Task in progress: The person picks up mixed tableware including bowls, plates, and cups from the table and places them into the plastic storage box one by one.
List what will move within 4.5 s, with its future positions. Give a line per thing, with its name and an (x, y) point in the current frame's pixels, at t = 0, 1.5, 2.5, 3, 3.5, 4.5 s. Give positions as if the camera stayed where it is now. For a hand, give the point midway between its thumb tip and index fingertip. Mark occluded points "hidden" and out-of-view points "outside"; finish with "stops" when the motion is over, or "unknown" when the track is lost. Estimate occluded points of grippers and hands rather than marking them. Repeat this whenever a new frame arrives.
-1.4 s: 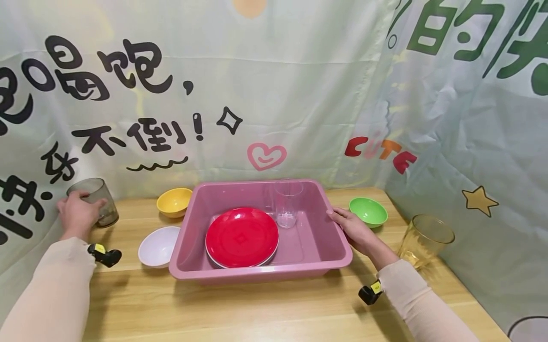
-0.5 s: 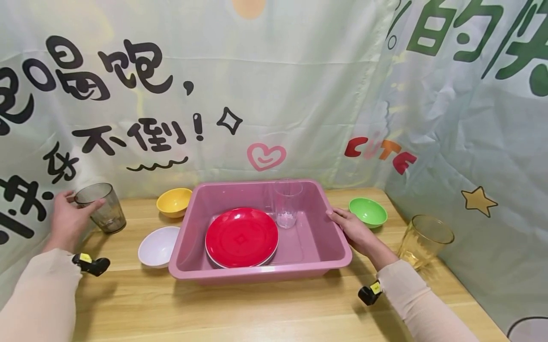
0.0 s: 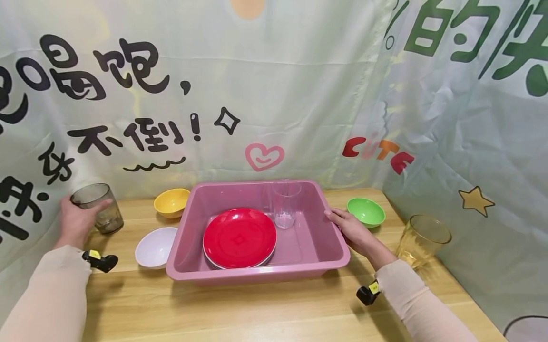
smoky gray plastic cup: (100, 208) (113, 189) (150, 176) (168, 171) (190, 166) (224, 162)
left hand: (90, 198) (103, 176) (141, 160) (162, 156) (185, 150) (225, 146)
right hand: (329, 213) (327, 218) (329, 217) (330, 218) (330, 217) (333, 193)

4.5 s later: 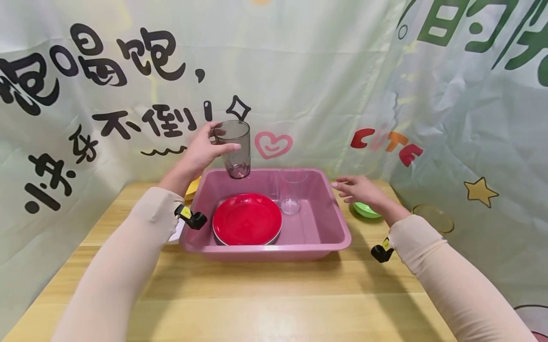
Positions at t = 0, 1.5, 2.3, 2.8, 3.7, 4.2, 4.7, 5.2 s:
smoky gray plastic cup: (235, 149) (283, 142) (294, 152) (295, 161) (294, 175) stops
left hand: (235, 133) (286, 125) (297, 136) (298, 146) (298, 161) (297, 164) (289, 165) (280, 169)
right hand: (339, 182) (307, 129) (309, 137) (308, 148) (306, 162) (307, 164) (309, 164) (316, 168)

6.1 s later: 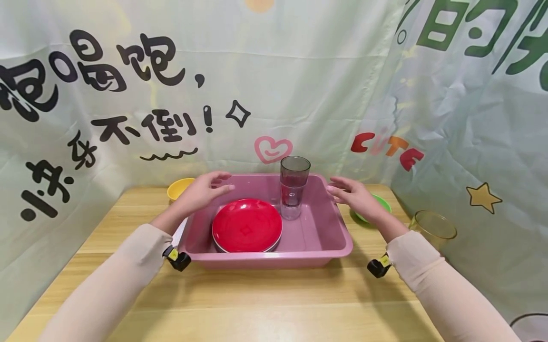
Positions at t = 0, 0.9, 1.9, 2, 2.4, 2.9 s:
left hand: (236, 182) (201, 199) (196, 207) (197, 207) (199, 205) (202, 202)
right hand: (334, 184) (356, 197) (383, 214) (387, 215) (399, 219) (418, 222)

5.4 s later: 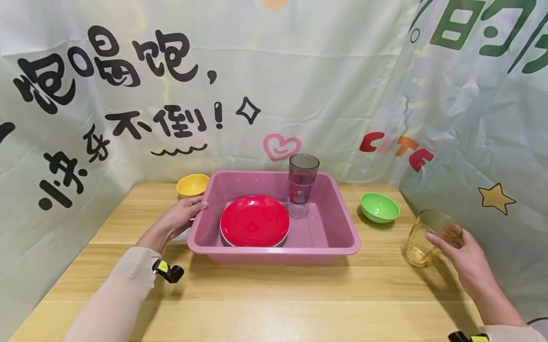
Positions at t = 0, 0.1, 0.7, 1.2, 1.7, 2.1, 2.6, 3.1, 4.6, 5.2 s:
translucent yellow plastic cup: hidden (427, 238) (418, 227) (403, 213) (389, 201) (380, 193) (374, 182) (364, 169) (324, 135) (314, 131)
left hand: (212, 201) (212, 201) (212, 200) (212, 200) (213, 201) (212, 202) (211, 200) (225, 178) (306, 126) (308, 116)

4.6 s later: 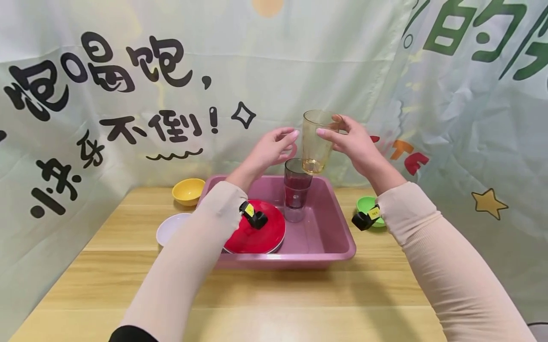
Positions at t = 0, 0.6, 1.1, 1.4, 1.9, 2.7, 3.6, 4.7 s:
translucent yellow plastic cup: (318, 142) (308, 138) (304, 144) (303, 153) (302, 161) (301, 166) stops
left hand: (301, 131) (303, 121) (300, 126) (299, 133) (299, 141) (297, 148) (289, 152) (234, 166)
right hand: (331, 122) (320, 119) (315, 127) (314, 133) (313, 142) (311, 150) (317, 154) (340, 183)

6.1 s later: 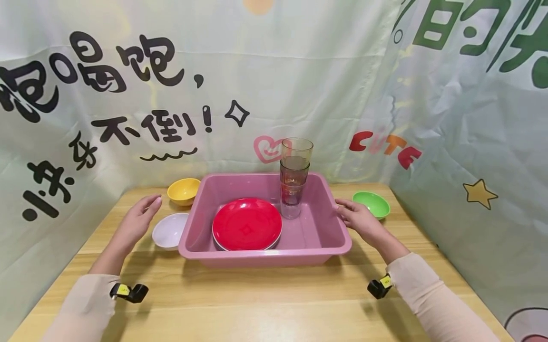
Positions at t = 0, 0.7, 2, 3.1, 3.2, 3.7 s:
white bowl: (170, 231) (170, 231) (170, 232) (155, 220) (155, 218) (164, 205)
left hand: (161, 198) (147, 212) (163, 228) (143, 217) (143, 214) (152, 199)

